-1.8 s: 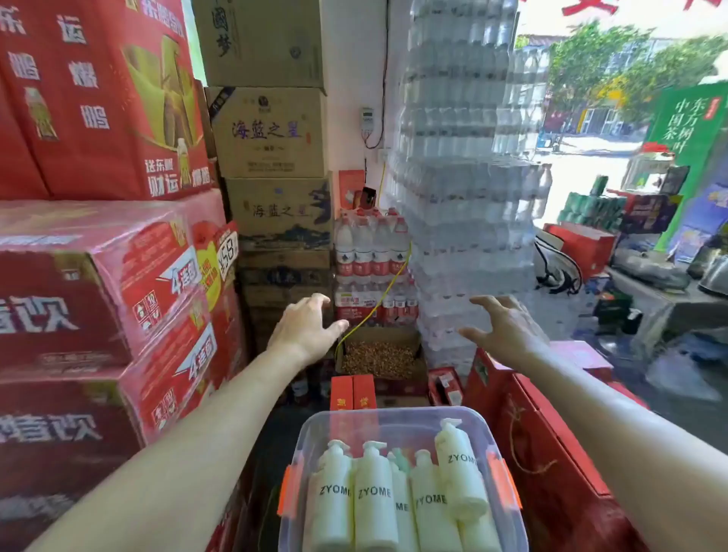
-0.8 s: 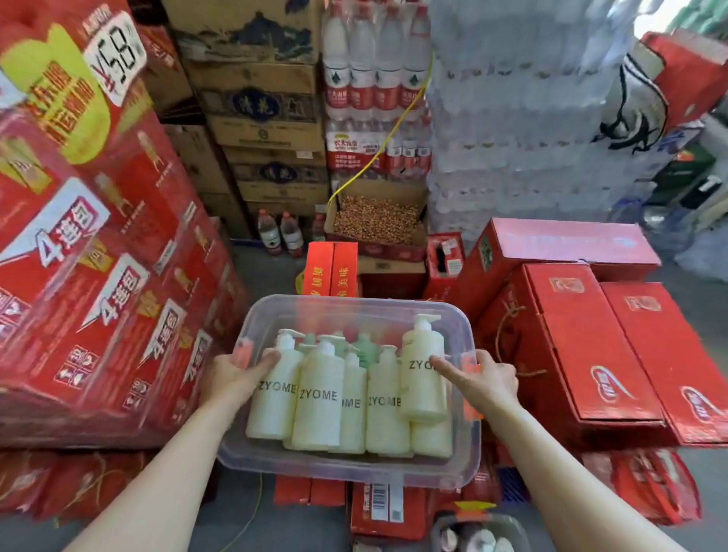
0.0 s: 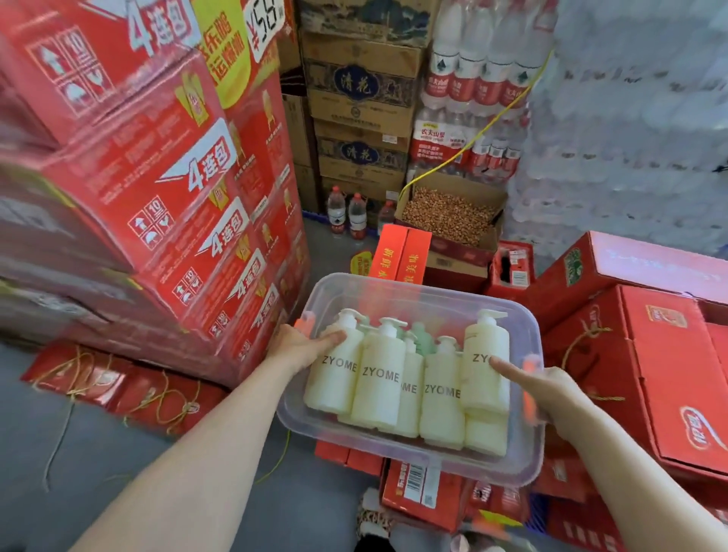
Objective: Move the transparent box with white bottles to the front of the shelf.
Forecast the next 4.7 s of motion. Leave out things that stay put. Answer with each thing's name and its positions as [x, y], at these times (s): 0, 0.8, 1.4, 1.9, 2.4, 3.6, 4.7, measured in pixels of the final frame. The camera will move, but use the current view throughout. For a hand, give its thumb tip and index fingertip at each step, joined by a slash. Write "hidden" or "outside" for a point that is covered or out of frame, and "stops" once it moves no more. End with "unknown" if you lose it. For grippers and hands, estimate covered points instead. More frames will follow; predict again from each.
transparent box of white bottles: [414, 378] outside outside outside outside outside outside
white ZYOME pump bottle: [486, 364] [159, 550] outside outside outside outside outside
white ZYOME pump bottle: [380, 377] outside outside outside outside outside outside
left hand: [346, 330]/[303, 328] outside outside outside outside outside outside
right hand: [490, 357]/[520, 383] [179, 530]/[262, 498] outside/[12, 443] outside outside outside outside

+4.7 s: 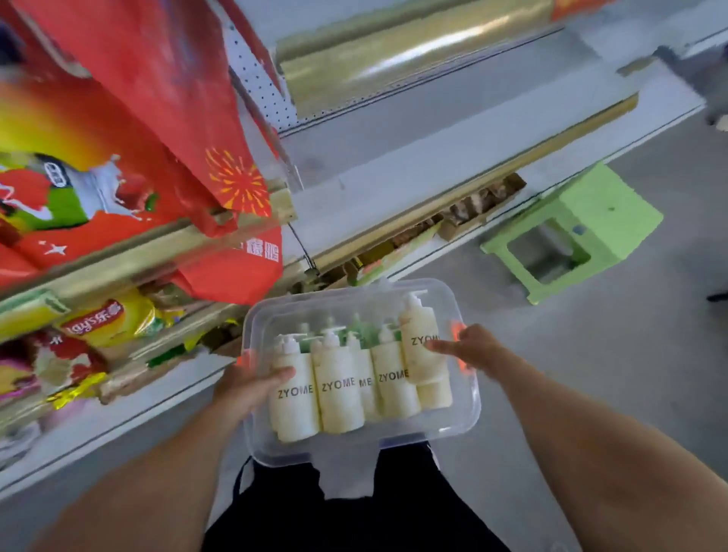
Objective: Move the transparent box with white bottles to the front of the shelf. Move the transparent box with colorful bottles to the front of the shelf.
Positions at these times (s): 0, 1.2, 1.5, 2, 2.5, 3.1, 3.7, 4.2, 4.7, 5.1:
transparent box of white bottles: [359, 371] [374, 322] [380, 333] [372, 380] hidden hidden hidden hidden hidden hidden
white ZYOME pump bottle: [422, 341] [412, 279] [417, 289] [431, 333] hidden hidden hidden hidden hidden hidden
white ZYOME pump bottle: [338, 385] [366, 346] [368, 351] [383, 393] hidden hidden hidden hidden hidden hidden
left hand: [296, 369]/[262, 354] [324, 354]/[286, 377] [311, 365]/[265, 382] outside unknown
right hand: [423, 344]/[454, 351] [417, 289]/[436, 281] [411, 287]/[427, 267] [49, 473]/outside unknown

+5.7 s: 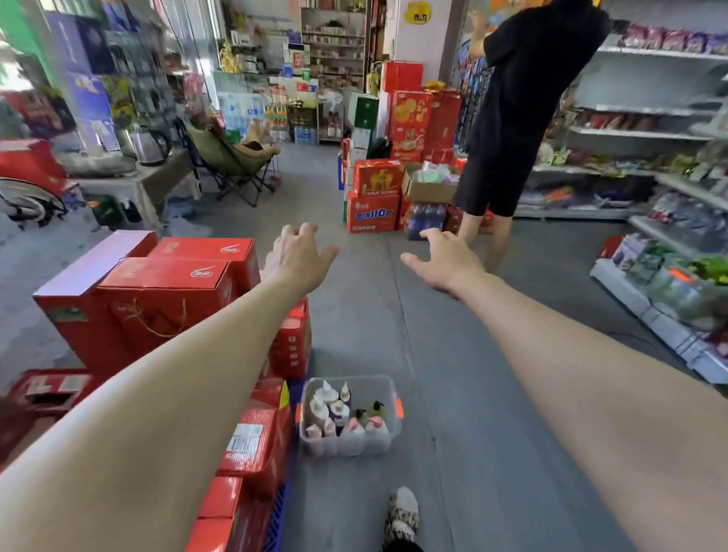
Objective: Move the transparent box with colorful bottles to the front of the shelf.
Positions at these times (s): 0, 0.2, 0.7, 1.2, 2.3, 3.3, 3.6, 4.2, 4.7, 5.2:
transparent box of colorful bottles: [349, 414] [349, 414] [349, 414] [349, 414] [351, 420] [397, 391] [421, 372] [453, 411] outside outside
left hand: [337, 245]/[313, 228] [341, 227]/[321, 219] [334, 274]/[320, 276] [324, 360]/[313, 369] [321, 403]/[310, 410] [348, 358]/[343, 362] [377, 323]/[369, 325] [453, 338]/[443, 331] [506, 496]/[491, 473] outside
right hand: [403, 251]/[423, 233] [394, 232]/[409, 219] [382, 270]/[391, 268] [382, 353]/[390, 357] [393, 405]/[396, 406] [451, 383]/[456, 388] [484, 377]/[487, 383] [481, 481]/[476, 476] outside outside

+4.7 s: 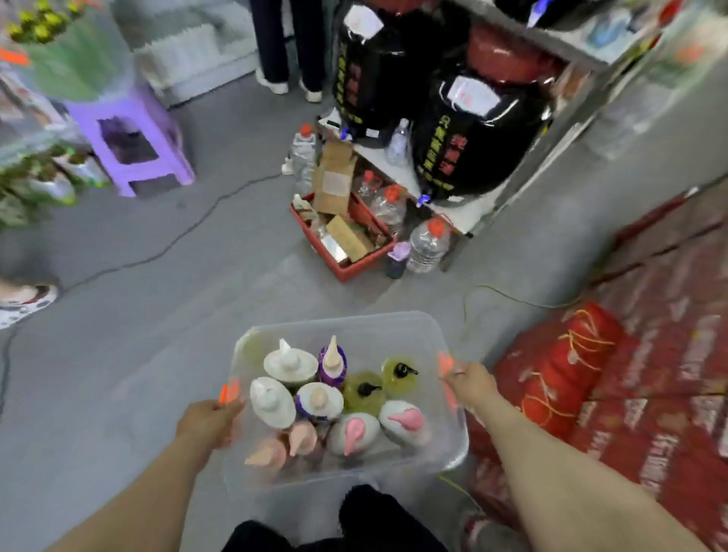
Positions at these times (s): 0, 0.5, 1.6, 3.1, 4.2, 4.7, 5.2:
transparent box of colorful bottles: [345, 398] [479, 316] [623, 211] [703, 115] outside outside outside
left hand: [246, 401]/[233, 425] [414, 265]/[403, 272] [590, 151]/[574, 158] [703, 49]/[679, 55] outside outside outside
right hand: [442, 375]/[447, 380] [584, 333]/[587, 344] [726, 211]/outside outside outside outside outside

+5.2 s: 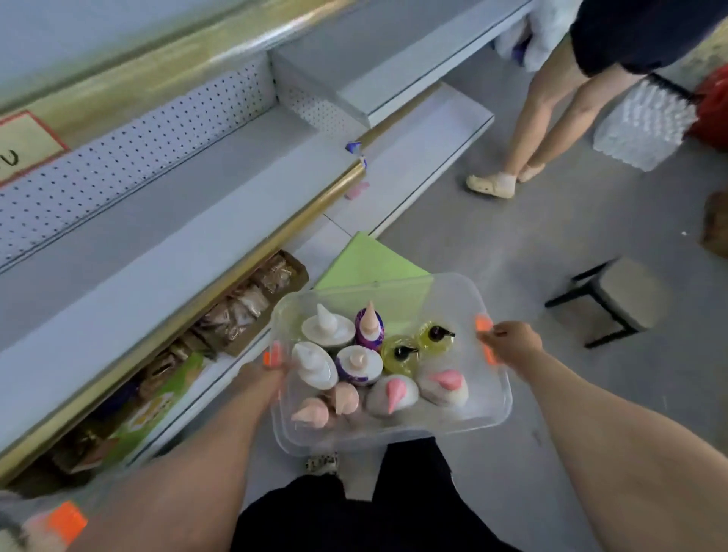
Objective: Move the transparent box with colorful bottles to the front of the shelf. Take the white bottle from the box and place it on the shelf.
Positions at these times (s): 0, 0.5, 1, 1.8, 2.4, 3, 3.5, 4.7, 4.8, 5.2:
transparent box of colorful bottles: [389, 362] [377, 286] [376, 270] [362, 276] stops
left hand: [292, 356]/[277, 375] [312, 312]/[316, 321] [323, 299]/[334, 316] [291, 296]/[255, 298] unknown
right hand: [480, 333]/[492, 350] [430, 224]/[437, 228] [416, 204]/[421, 207] [361, 214]/[354, 192] outside unknown

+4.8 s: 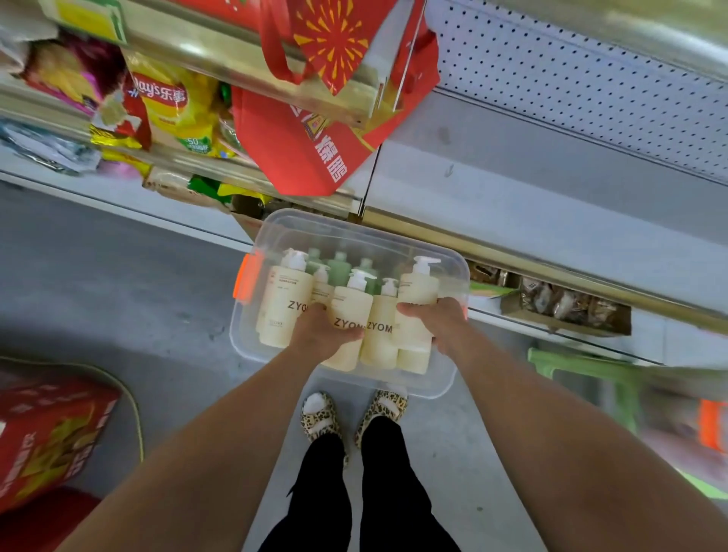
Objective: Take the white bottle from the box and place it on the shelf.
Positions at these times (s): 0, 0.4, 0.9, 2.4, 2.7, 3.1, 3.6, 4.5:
white ZYOME pump bottle: [416, 307] [432, 300] [654, 167] outside outside outside outside outside
white ZYOME pump bottle: [348, 323] [351, 315] [478, 135] outside outside outside outside outside
left hand: [365, 331]/[328, 316] [377, 318]/[356, 300] [527, 169]/[478, 110] outside unknown
right hand: [395, 308]/[411, 307] [414, 298]/[420, 291] [670, 158]/[606, 143] outside unknown

